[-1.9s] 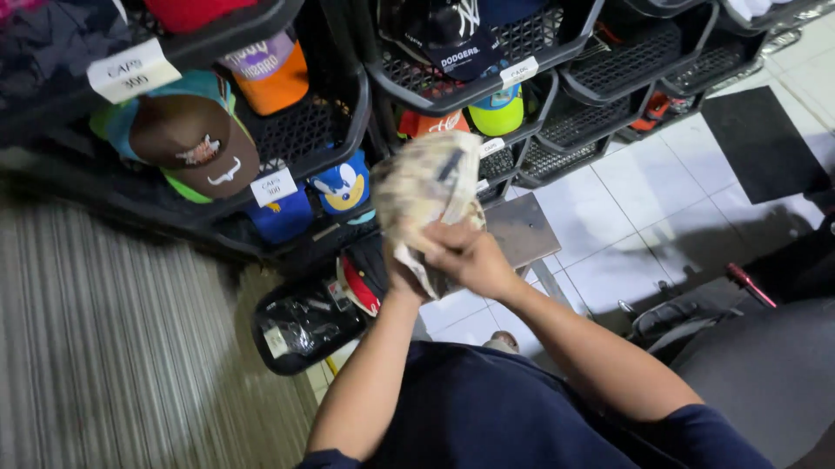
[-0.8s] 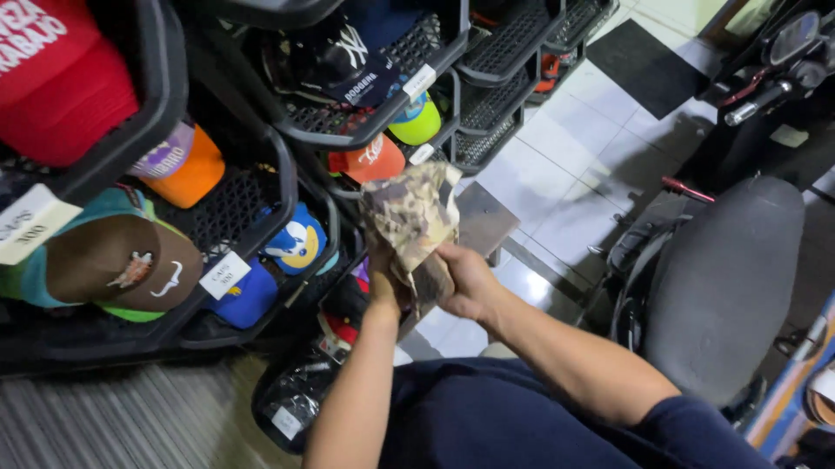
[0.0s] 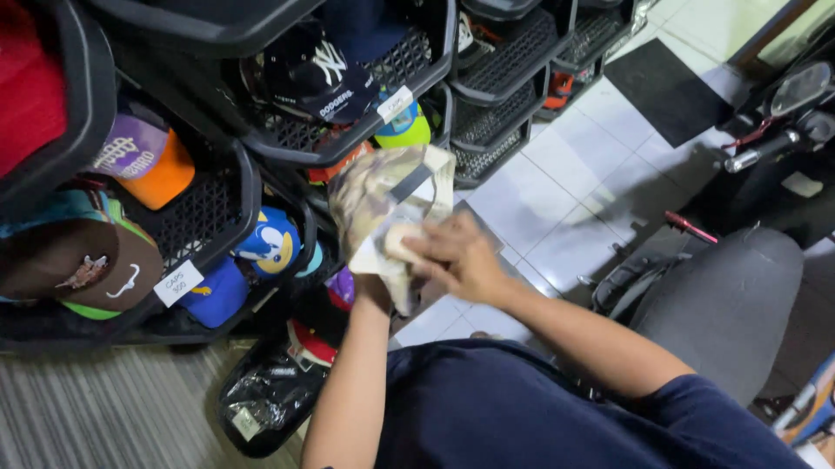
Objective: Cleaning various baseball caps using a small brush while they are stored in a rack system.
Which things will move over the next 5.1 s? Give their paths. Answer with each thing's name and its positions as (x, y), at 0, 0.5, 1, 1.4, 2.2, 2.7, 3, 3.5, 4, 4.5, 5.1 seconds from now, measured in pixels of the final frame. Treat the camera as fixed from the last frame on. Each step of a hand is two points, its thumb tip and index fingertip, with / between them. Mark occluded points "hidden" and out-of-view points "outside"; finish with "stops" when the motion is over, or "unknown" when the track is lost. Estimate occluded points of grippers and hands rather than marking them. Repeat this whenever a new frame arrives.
camouflage baseball cap: (389, 211) (395, 201) (394, 191) (357, 203) (374, 215) (344, 224) (360, 215) (393, 240) (409, 236) (376, 240) (306, 240)
small wooden brush: (411, 244) (440, 223) (434, 216) (396, 258) (383, 263) (437, 223) (466, 261) (475, 273) (469, 224) (365, 224) (388, 259)
left hand: (359, 215)/(389, 190) (360, 212)/(399, 181) (411, 247)/(406, 223) (374, 258)/(367, 240) (383, 297)/(373, 276) (377, 285)/(360, 270) (393, 266)/(372, 250) (351, 264)/(279, 261) (352, 265)/(367, 250) (345, 273)/(381, 250) (277, 274)/(306, 249)
right hand: (421, 258)/(408, 237) (434, 249)/(437, 219) (429, 237)/(429, 211) (404, 275)/(395, 253) (386, 248)/(389, 251) (436, 240)/(445, 202) (470, 269)/(456, 245) (486, 297)/(460, 247) (471, 245)/(467, 201) (366, 246)/(357, 217) (393, 264)/(386, 232)

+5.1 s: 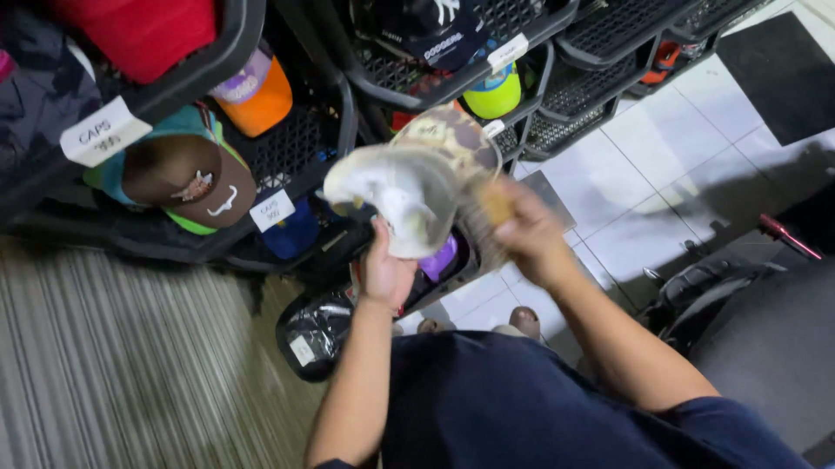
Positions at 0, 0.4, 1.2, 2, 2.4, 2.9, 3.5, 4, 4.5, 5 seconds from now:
camouflage baseball cap: (411, 185) (418, 196) (392, 200) (463, 224) (448, 201) (360, 207) outside (140, 11) stops
small wooden brush: (491, 216) (509, 220) (462, 270) (543, 170) (532, 160) (512, 161) (501, 245) (501, 258) (511, 274) (530, 276)
purple cap with orange brim: (250, 89) (250, 89) (250, 89) (250, 89) (250, 89) (250, 89) (250, 89) (265, 101) (275, 109) (291, 125)
left hand: (373, 215)/(399, 195) (389, 219)/(399, 215) (340, 201)/(378, 171) (418, 198)/(439, 191) (428, 255)/(381, 222) (334, 271)/(334, 256) (187, 49)/outside (257, 79)/(241, 64) (247, 112)/(263, 109) (297, 159)/(289, 140)
right hand: (498, 222)/(490, 189) (506, 229)/(500, 215) (482, 289)/(454, 252) (530, 203)/(523, 176) (496, 181)/(503, 158) (486, 186)/(470, 148) (482, 260)/(477, 235) (481, 269)/(483, 252) (491, 279)/(489, 272) (545, 261)/(527, 271)

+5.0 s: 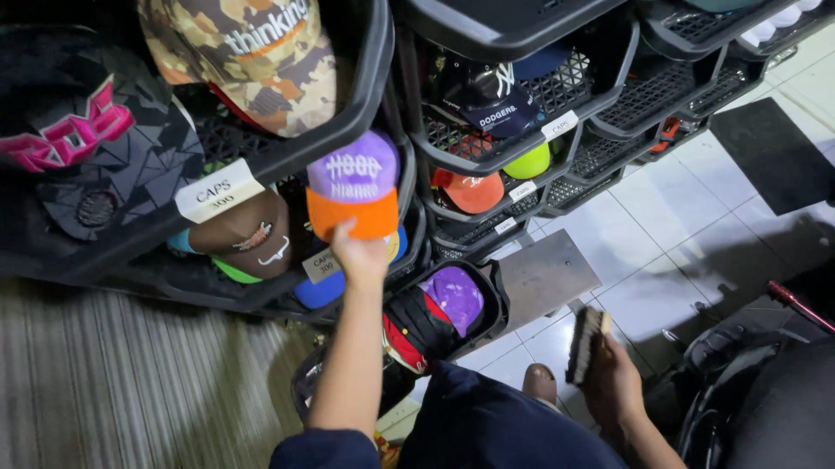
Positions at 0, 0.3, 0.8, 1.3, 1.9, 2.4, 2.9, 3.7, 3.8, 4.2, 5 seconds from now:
small wooden brush: (587, 347) (526, 292) (551, 257) (564, 307) (523, 270) (499, 283) (545, 324) (571, 368) (574, 368) (605, 342) (583, 280)
purple cap with orange brim: (354, 186) (402, 253) (492, 281) (525, 302) (509, 317) (485, 333) (462, 311) (504, 338) (506, 332) (543, 285) (539, 295)
left hand: (357, 220)/(347, 200) (399, 288)/(395, 261) (451, 315)/(458, 286) (500, 317)/(489, 288) (523, 364)/(507, 335) (489, 371)/(472, 332) (504, 356)/(464, 315) (431, 306)/(431, 281) (430, 291)/(422, 273) (443, 330)/(459, 294) (479, 316)/(493, 282)
right hand: (604, 332)/(581, 340) (533, 315)/(537, 280) (559, 273)/(557, 250) (570, 299)/(562, 303) (532, 292)/(524, 265) (516, 305)/(508, 274) (547, 322)/(544, 307) (560, 391)/(550, 344) (566, 387)/(558, 340) (587, 358)/(588, 328) (587, 301)/(591, 286)

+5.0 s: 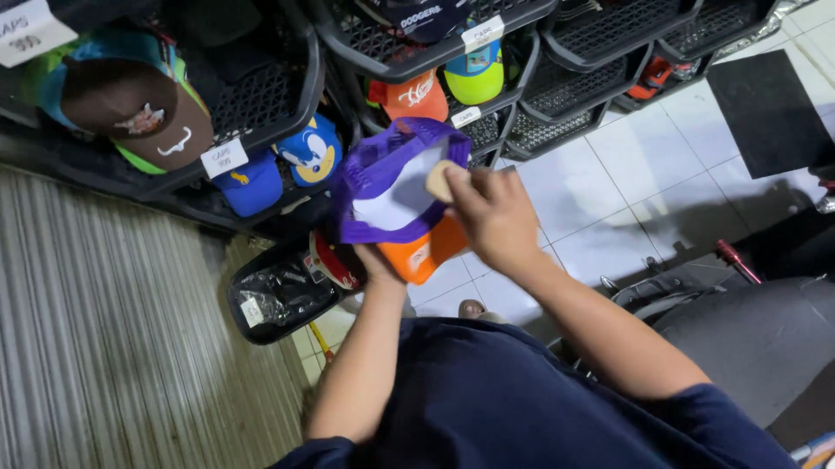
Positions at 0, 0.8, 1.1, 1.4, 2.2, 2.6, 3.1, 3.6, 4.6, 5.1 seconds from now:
small wooden brush: (445, 184) (392, 246) (463, 196) (432, 208) (445, 257) (380, 222) (362, 239) (447, 127) (461, 129) (405, 169)
purple cap with orange brim: (402, 195) (372, 166) (366, 164) (377, 160) (367, 154) (389, 160) (404, 170) (394, 170) (413, 184) (397, 197)
left hand: (335, 208)/(366, 182) (328, 194)/(345, 180) (314, 191)/(327, 179) (312, 187)/(322, 177) (312, 141)/(350, 110) (329, 157)/(389, 132) (348, 166)/(399, 149) (339, 167)/(378, 143) (372, 166)/(391, 157) (389, 187)/(406, 165)
right hand: (446, 204)/(453, 191) (398, 251)/(391, 226) (454, 206)/(466, 178) (426, 224)/(433, 186) (453, 250)/(444, 232) (405, 223)/(405, 221) (381, 242)/(380, 225) (452, 142)/(450, 114) (468, 143)/(466, 108) (411, 191)/(401, 158)

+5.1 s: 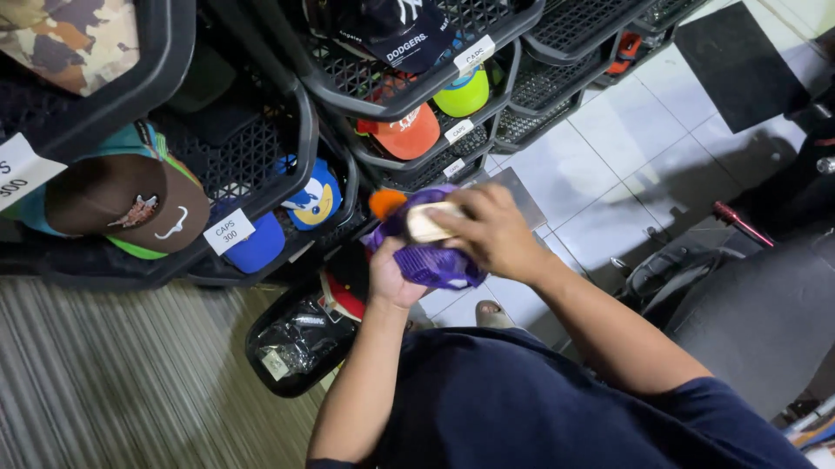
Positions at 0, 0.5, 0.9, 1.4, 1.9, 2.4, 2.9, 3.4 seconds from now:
small wooden brush: (436, 221) (410, 248) (488, 201) (465, 237) (552, 245) (562, 240) (549, 245) (573, 251)
purple cap with orange brim: (424, 242) (413, 220) (399, 231) (402, 247) (473, 273) (484, 231) (495, 225) (504, 234)
left hand: (414, 234)/(426, 208) (444, 267)/(450, 228) (429, 279)/(442, 257) (423, 289)/(432, 244) (418, 279)/(450, 241) (421, 199)/(400, 189) (478, 263)/(475, 227) (473, 217)/(482, 201)
right hand: (447, 244)/(430, 211) (426, 270)/(418, 237) (487, 226)/(489, 198) (470, 238)/(464, 216) (562, 230)/(528, 216) (565, 238)/(558, 223) (541, 259)/(544, 230) (574, 252)/(571, 246)

